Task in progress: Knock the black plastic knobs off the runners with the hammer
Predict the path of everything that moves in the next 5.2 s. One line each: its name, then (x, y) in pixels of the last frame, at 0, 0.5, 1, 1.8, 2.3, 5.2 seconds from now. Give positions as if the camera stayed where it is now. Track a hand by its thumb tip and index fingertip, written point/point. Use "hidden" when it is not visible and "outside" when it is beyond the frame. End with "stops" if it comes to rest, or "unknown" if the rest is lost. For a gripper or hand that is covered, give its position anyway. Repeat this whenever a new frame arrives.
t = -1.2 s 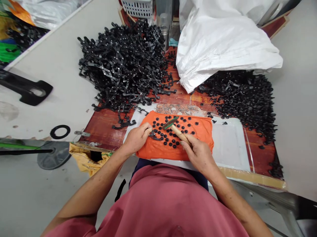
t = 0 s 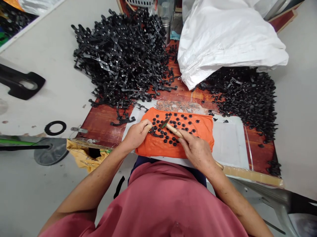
green-headed hammer with wooden handle: (180, 136) (177, 133) (176, 132) (164, 130) (151, 134) (261, 104)
black plastic runner: (154, 132) (154, 132) (153, 133) (136, 134) (123, 135) hidden
left hand: (153, 127)/(152, 133) (153, 128)/(153, 132) (152, 128)/(153, 133) (141, 138)/(143, 132) (132, 139)/(131, 134) (132, 141)/(136, 136)
right hand: (183, 141)/(178, 132) (179, 140)/(174, 127) (177, 139)/(172, 126) (167, 136)/(165, 137) (158, 135)/(158, 137) (252, 113)/(250, 107)

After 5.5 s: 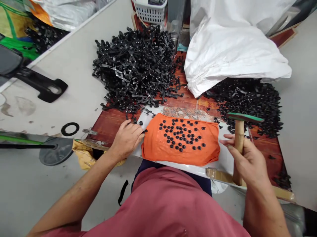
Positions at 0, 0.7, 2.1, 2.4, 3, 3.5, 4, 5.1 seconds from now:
green-headed hammer with wooden handle: (239, 140) (217, 143) (192, 140) (183, 134) (180, 134) (183, 135) (193, 133) (188, 134)
black plastic runner: (140, 128) (153, 124) (154, 125) (154, 125) (154, 125) (148, 130) (147, 118) (153, 120)
left hand: (145, 137)/(145, 138) (160, 131)/(158, 133) (159, 132)/(156, 134) (159, 132)/(158, 134) (161, 132)/(158, 134) (145, 136)/(159, 140) (150, 125)/(149, 127) (159, 126)/(157, 129)
right hand: (231, 147)/(229, 144) (216, 153)/(212, 150) (197, 148)/(190, 136) (186, 141)/(180, 128) (182, 141)/(176, 128) (184, 139)/(174, 127) (196, 140)/(190, 125) (192, 141)/(186, 128)

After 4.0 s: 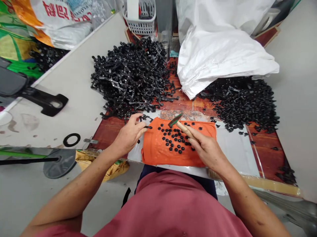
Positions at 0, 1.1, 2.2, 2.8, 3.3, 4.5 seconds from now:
green-headed hammer with wooden handle: (189, 134) (185, 136) (179, 134) (180, 132) (193, 132) (228, 157)
black plastic runner: (144, 124) (151, 125) (150, 126) (151, 126) (146, 134) hidden
left hand: (147, 131)/(147, 133) (157, 131)/(155, 133) (157, 131)/(155, 134) (157, 131)/(156, 134) (154, 121)/(153, 131) unknown
right hand: (193, 141)/(186, 127) (190, 143)/(183, 130) (179, 138)/(173, 126) (177, 136)/(171, 125) (198, 142)/(194, 126) (234, 166)/(226, 151)

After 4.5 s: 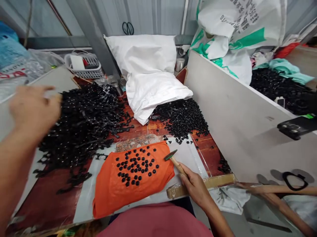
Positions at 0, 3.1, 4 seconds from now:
green-headed hammer with wooden handle: (180, 169) (181, 162) (132, 157)
right hand: (184, 176)/(179, 164) (183, 171)/(184, 161) (136, 160)/(130, 151)

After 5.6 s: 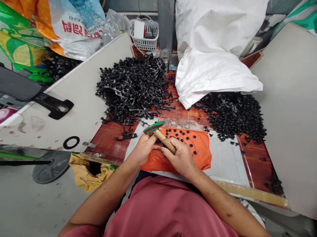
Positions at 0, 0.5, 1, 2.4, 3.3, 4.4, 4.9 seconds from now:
green-headed hammer with wooden handle: (164, 140) (192, 146) (192, 153) (177, 140) (177, 143) (177, 139) (178, 134)
black plastic runner: (152, 136) (148, 144) (150, 143) (150, 142) (151, 141) (151, 140) (151, 137)
left hand: (163, 133)/(164, 131) (155, 138)/(150, 145) (158, 139)/(153, 145) (158, 139)/(155, 146) (153, 144)/(150, 135) (151, 144)/(153, 142) (149, 142)/(152, 138)
right hand: (166, 150)/(169, 154) (193, 155)/(189, 142) (193, 161)/(190, 152) (179, 144)/(174, 133) (177, 148)/(174, 136) (180, 145)/(175, 132) (178, 139)/(175, 129)

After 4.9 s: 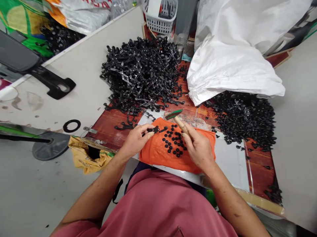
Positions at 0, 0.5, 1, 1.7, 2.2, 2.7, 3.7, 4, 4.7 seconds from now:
green-headed hammer with wooden handle: (186, 131) (168, 138) (195, 154) (193, 155) (192, 155) (187, 146) (198, 148) (214, 161) (219, 165)
black plastic runner: (156, 130) (159, 138) (160, 143) (161, 143) (162, 145) (162, 144) (129, 74) (116, 46) hidden
left hand: (154, 136)/(157, 132) (160, 134)/(161, 132) (159, 140)/(159, 143) (160, 141)/(161, 141) (160, 143)/(161, 143) (160, 142)/(161, 139) unknown
right hand: (186, 136)/(183, 125) (172, 149)/(169, 148) (198, 164)/(194, 152) (196, 164)/(193, 152) (196, 163)/(192, 151) (186, 154)/(180, 140) (201, 159)/(197, 162) (216, 170)/(210, 169) (219, 174)/(216, 176)

